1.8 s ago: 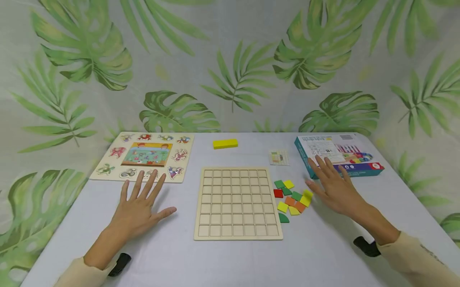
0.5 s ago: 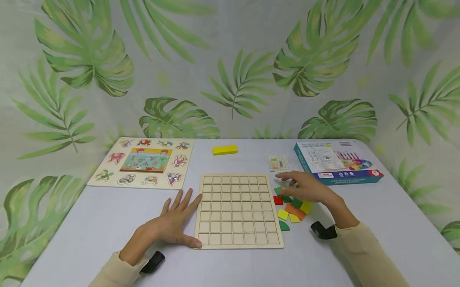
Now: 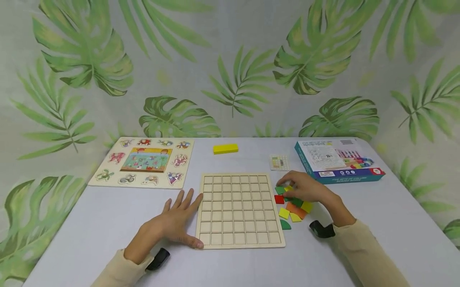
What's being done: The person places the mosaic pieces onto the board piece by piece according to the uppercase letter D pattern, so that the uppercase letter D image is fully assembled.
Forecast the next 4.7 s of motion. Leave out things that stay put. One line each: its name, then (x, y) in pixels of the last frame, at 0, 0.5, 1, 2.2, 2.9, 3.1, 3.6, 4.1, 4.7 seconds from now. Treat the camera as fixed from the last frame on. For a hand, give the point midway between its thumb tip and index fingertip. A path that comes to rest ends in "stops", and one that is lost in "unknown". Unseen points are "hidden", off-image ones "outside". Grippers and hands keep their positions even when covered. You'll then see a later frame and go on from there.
green square tile: (280, 190) (281, 189) (276, 186) (230, 183) (217, 187) stops
right hand: (282, 190) (282, 190) (280, 184) (234, 181) (221, 185) (222, 187) (224, 188) (229, 188) (259, 198)

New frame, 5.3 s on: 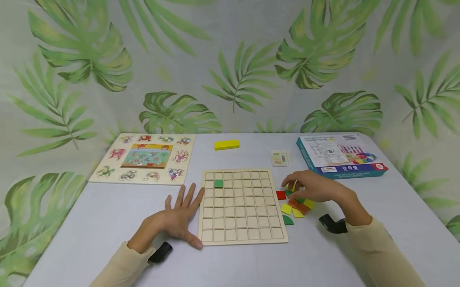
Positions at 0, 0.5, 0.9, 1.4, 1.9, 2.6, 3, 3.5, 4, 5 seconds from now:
green square tile: hidden (299, 198) (299, 198) (299, 198) (299, 197) (299, 196) (285, 186) (255, 180) (232, 180) (228, 184)
right hand: (287, 193) (298, 195) (300, 197) (300, 198) (301, 198) (301, 197) (288, 186) (258, 178) (237, 177) (235, 181)

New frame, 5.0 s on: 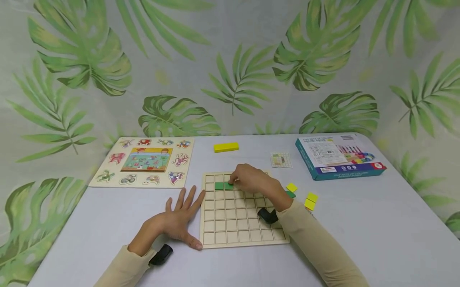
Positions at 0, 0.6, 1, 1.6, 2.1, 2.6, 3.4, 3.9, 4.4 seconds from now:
yellow square tile: (292, 187) (292, 187) (292, 187) (292, 187) (292, 187) (290, 187) (293, 188) (294, 187) (282, 180)
right hand: (235, 183) (242, 181) (264, 185) (281, 187) (288, 188) (290, 189) (292, 189) (294, 189) (283, 179)

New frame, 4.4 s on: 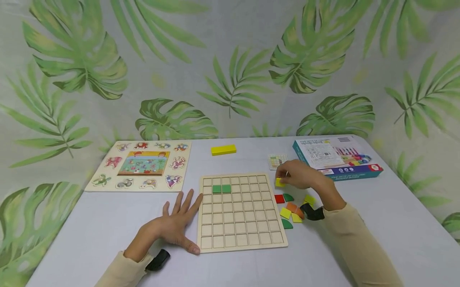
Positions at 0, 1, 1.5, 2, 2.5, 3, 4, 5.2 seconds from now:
yellow square tile: (280, 183) (236, 185) stops
right hand: (281, 181) (241, 183) (237, 187) (241, 188) (242, 193) (242, 190) (290, 196) (309, 205)

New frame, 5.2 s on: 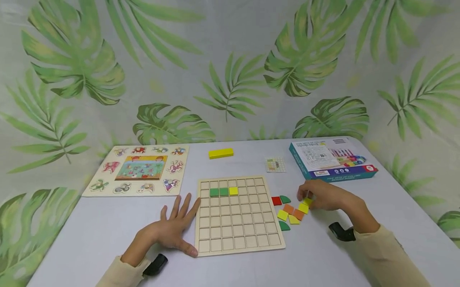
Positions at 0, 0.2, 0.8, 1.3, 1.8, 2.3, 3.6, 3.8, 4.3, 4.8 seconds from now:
yellow square tile: (308, 201) (307, 201) (309, 202) (308, 200) (286, 194) (263, 192) (215, 198) stops
right hand: (306, 206) (306, 206) (310, 205) (307, 203) (286, 197) (264, 192) (219, 200) (218, 202) (221, 206) (222, 206)

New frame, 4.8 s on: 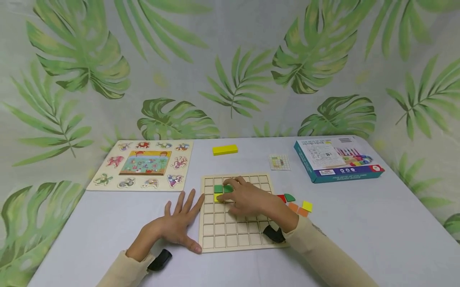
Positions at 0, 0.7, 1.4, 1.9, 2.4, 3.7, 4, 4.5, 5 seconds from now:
yellow square tile: (307, 206) (307, 206) (307, 206) (308, 205) (308, 203) (289, 197) (275, 196) (253, 197) (226, 198)
right hand: (226, 203) (266, 203) (302, 205) (308, 206) (308, 205) (293, 195) (279, 194) (256, 194) (231, 195)

